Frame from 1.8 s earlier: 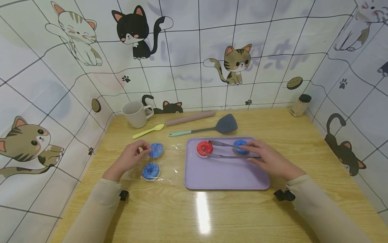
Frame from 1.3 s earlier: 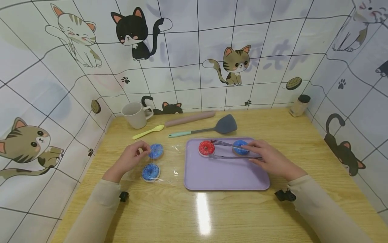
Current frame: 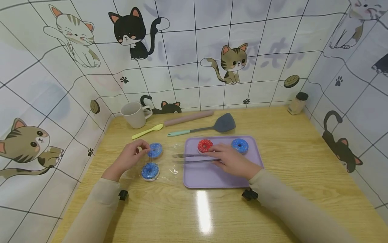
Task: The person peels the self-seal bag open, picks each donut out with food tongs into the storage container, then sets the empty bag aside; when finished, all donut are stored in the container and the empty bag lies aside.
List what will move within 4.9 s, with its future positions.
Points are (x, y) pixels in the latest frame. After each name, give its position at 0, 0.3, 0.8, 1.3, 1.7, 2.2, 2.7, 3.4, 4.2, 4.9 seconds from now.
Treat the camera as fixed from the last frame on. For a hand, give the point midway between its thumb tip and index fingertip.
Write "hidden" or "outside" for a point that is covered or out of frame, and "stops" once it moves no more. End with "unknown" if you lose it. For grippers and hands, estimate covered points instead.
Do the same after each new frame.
metal food tongs: (199, 158) (190, 162) (180, 163) (176, 164) (174, 166) (175, 165) (187, 162) (212, 158) (248, 158) (273, 163)
blue donut with dark sprinkles: (150, 171) (150, 171) (150, 171) (150, 171) (150, 171) (152, 172) (162, 166) (184, 159) (216, 158) (237, 164)
right hand: (210, 159) (202, 161) (193, 161) (189, 160) (188, 161) (189, 162) (200, 160) (225, 158) (263, 159) (285, 163)

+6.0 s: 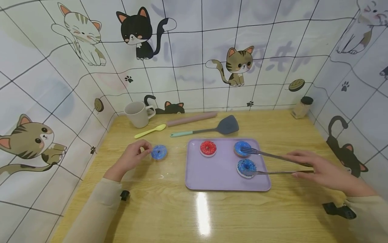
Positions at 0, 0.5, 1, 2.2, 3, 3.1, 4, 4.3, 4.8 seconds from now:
metal food tongs: (278, 165) (243, 161) (217, 158) (187, 156) (185, 154) (186, 154) (204, 159) (213, 161) (232, 167)
light blue frosted donut: (159, 153) (159, 153) (159, 153) (159, 153) (158, 152) (158, 152) (174, 156) (183, 157) (200, 163)
left hand: (153, 150) (154, 149) (155, 148) (156, 149) (156, 149) (156, 150) (151, 152) (149, 152) (145, 154)
right hand: (289, 166) (257, 163) (230, 161) (197, 157) (195, 156) (196, 157) (216, 162) (227, 164) (244, 170)

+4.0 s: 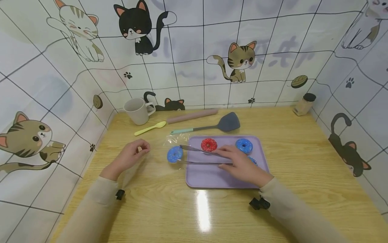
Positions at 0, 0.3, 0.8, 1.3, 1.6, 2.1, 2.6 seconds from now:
metal food tongs: (205, 157) (214, 160) (234, 165) (240, 169) (243, 171) (252, 164) (279, 148)
light blue frosted donut: (175, 155) (183, 156) (200, 161) (206, 165) (210, 167) stops
clear self-seal bag: (164, 156) (163, 156) (159, 157) (156, 159) (156, 159) stops
left hand: (151, 150) (149, 150) (145, 152) (140, 153) (140, 156) (141, 158) (143, 159)
right hand: (217, 160) (228, 163) (245, 168) (254, 172) (258, 173) (264, 168) (292, 156)

